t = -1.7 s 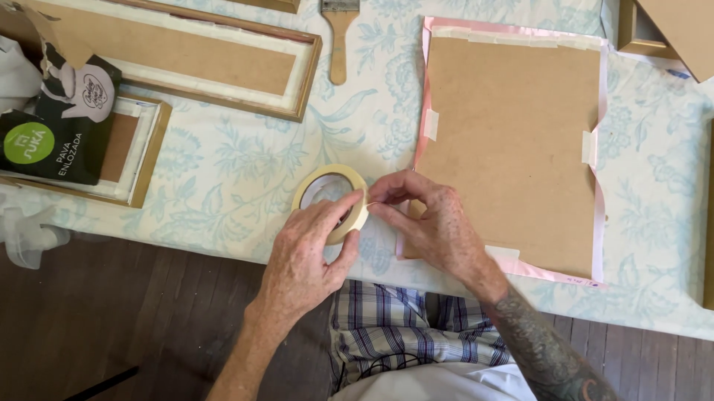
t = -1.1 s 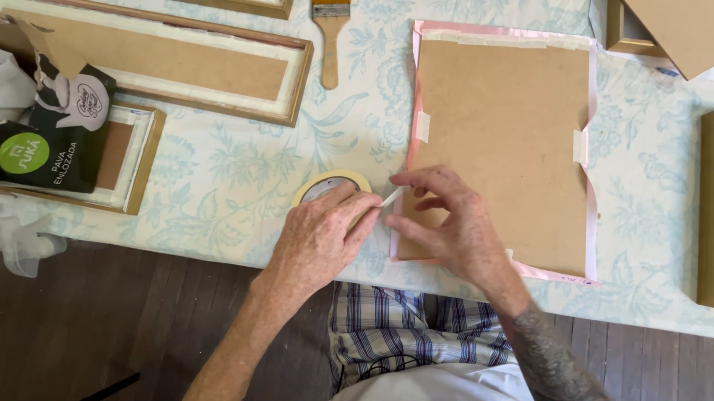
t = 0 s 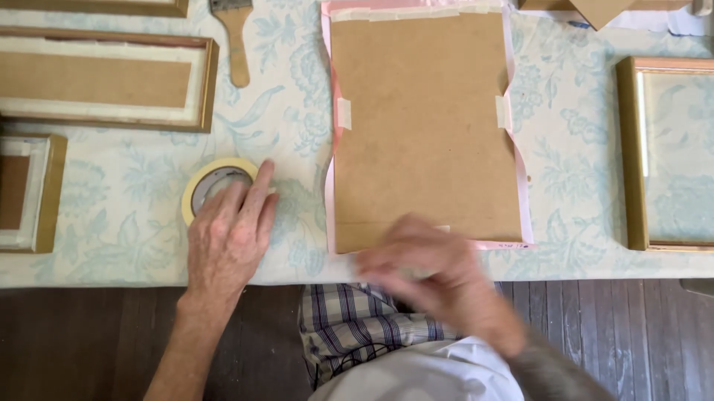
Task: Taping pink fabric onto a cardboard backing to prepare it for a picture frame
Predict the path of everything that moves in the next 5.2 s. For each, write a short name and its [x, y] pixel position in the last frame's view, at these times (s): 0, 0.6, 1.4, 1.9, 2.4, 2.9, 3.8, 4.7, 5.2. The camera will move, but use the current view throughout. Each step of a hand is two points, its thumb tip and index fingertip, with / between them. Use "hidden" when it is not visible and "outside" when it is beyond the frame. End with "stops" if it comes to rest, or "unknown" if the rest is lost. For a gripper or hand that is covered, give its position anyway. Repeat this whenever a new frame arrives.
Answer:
left hand: [273, 195]/[268, 165] [401, 261]/[395, 231] [392, 238]/[397, 220] [388, 238]/[394, 217] [388, 237]/[393, 215] [392, 241]/[396, 215] [389, 251]/[393, 213] [395, 248]/[387, 246] [394, 244]/[379, 247]
right hand: [366, 283]/[358, 265] [415, 255]/[402, 238] [406, 241]/[405, 229] [402, 245]/[405, 228] [402, 245]/[405, 228] [403, 245]/[404, 228] [402, 248]/[403, 234] [413, 246]/[401, 234] [399, 248]/[406, 244]

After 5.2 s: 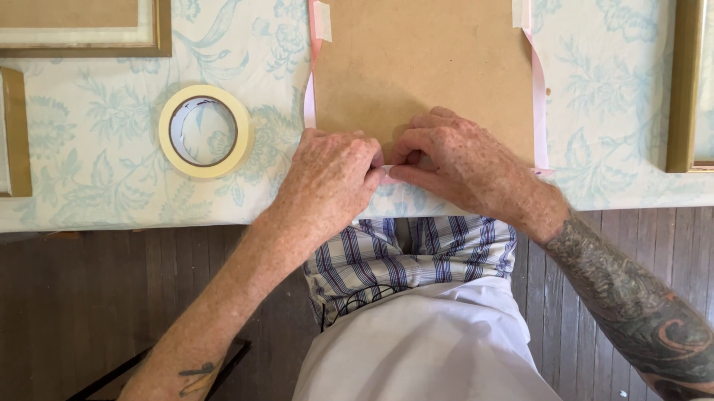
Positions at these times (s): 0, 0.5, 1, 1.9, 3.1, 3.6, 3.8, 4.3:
left hand: [387, 173]/[369, 177] [386, 184]/[371, 181] [364, 181]/[357, 184] [357, 183]/[363, 182] [385, 175]/[372, 173] [376, 168]/[370, 179] [375, 168]/[364, 181] [387, 174]/[368, 178]
right hand: [388, 175]/[397, 171] [389, 174]/[396, 173] [391, 174]/[397, 171] [391, 174]/[397, 173] [394, 172]/[395, 171] [398, 164]/[394, 167] [398, 162]/[393, 163] [378, 178]/[405, 172]

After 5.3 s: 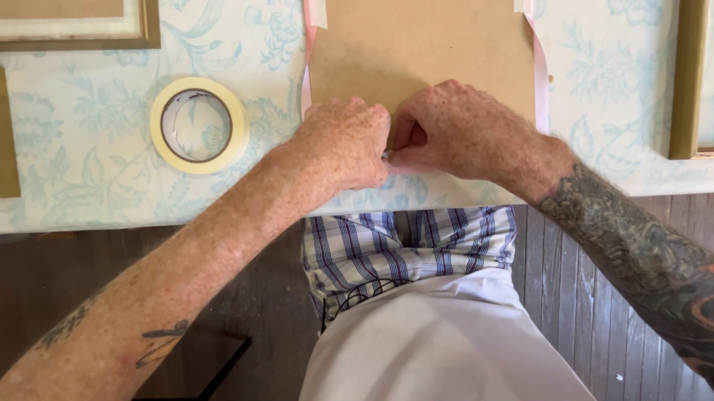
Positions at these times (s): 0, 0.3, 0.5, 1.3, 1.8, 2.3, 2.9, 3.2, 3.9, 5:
left hand: [386, 177]/[366, 153] [383, 171]/[349, 143] [376, 173]/[340, 151] [406, 210]/[380, 136] [411, 223]/[385, 143] [404, 218]/[386, 142] [323, 193]/[314, 168] [324, 178]/[319, 172] [319, 174]/[316, 174] [316, 183]/[322, 171]
right hand: [393, 161]/[401, 160] [406, 160]/[429, 141] [410, 156]/[429, 141] [414, 142]/[429, 142] [396, 160]/[434, 141] [397, 158]/[428, 136] [473, 163]/[475, 143] [428, 178]/[415, 145] [340, 179]/[351, 175] [335, 177]/[345, 175]

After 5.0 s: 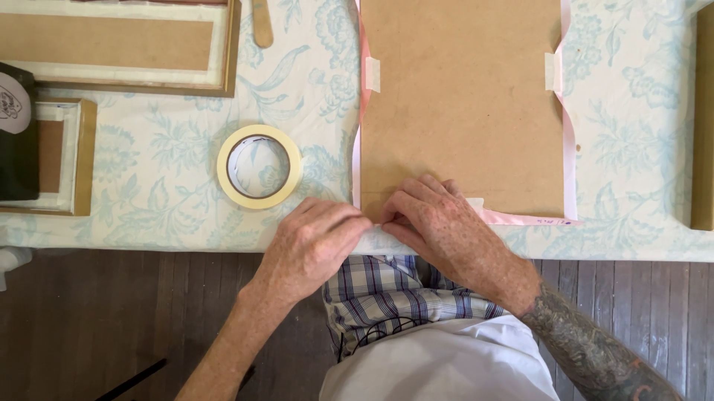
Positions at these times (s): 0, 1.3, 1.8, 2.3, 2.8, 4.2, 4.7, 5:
masking tape roll: [259, 166] [259, 166] [259, 166] [259, 166] [272, 195] [291, 195] [235, 163] [253, 162]
short strip of masking tape: hidden hidden hidden hidden hidden [336, 180] [412, 195] [457, 204]
left hand: [361, 231]/[368, 221] [379, 227]/[379, 221] [376, 226]/[379, 219] [299, 210]/[273, 173] [297, 224]/[292, 187] [319, 184]/[329, 191] [282, 162]/[282, 150] [303, 165]/[289, 125]
right hand: [381, 228]/[389, 226] [427, 228]/[420, 219] [545, 224]/[536, 210] [355, 273]/[347, 247] [306, 193]/[303, 158] [329, 185]/[327, 174] [355, 294]/[345, 269] [506, 278]/[505, 262]

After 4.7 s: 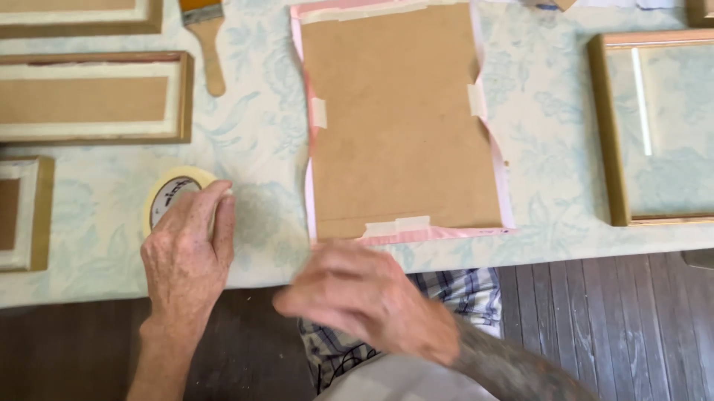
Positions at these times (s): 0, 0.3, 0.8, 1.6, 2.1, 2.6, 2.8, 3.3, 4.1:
masking tape roll: [184, 205] [205, 203] stops
short strip of masking tape: [350, 219] [391, 224] [458, 230] [443, 226] [440, 226] [440, 227] [438, 228] [435, 225] [443, 233]
left hand: [228, 201]/[229, 190] [256, 200]/[238, 166] [455, 247]/[455, 224] [438, 221]/[441, 208] [436, 222]/[440, 207] [440, 232]/[442, 206] [438, 236]/[441, 205] [427, 233]/[434, 202] [438, 230]/[425, 223]
right hand: [295, 317]/[282, 293] [442, 287]/[437, 272] [460, 244]/[459, 217] [447, 229]/[452, 223] [444, 228]/[448, 224] [442, 231]/[450, 221] [446, 233]/[452, 220] [449, 235]/[451, 222] [448, 236]/[452, 227]

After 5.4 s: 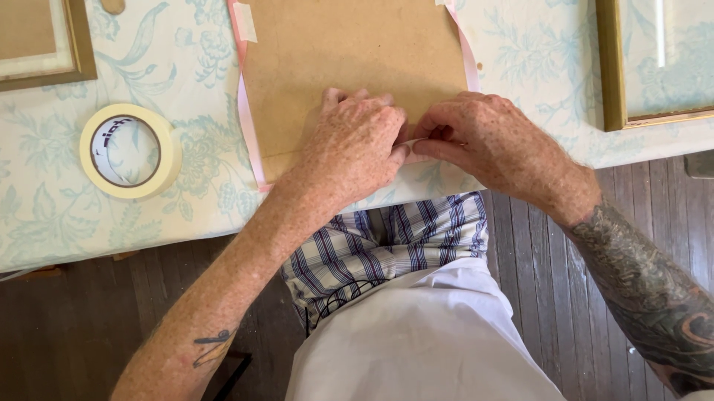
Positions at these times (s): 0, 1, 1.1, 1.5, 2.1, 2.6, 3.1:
left hand: [409, 149]/[388, 146] [415, 157]/[394, 141] [407, 154]/[394, 139] [396, 157]/[395, 136] [423, 199]/[403, 143] [429, 203]/[407, 145] [437, 224]/[411, 141]
right hand: [412, 149]/[422, 143] [414, 148]/[425, 146] [414, 146]/[425, 145] [412, 146]/[425, 142] [405, 146]/[436, 142] [435, 138]/[473, 129] [428, 126]/[452, 119]

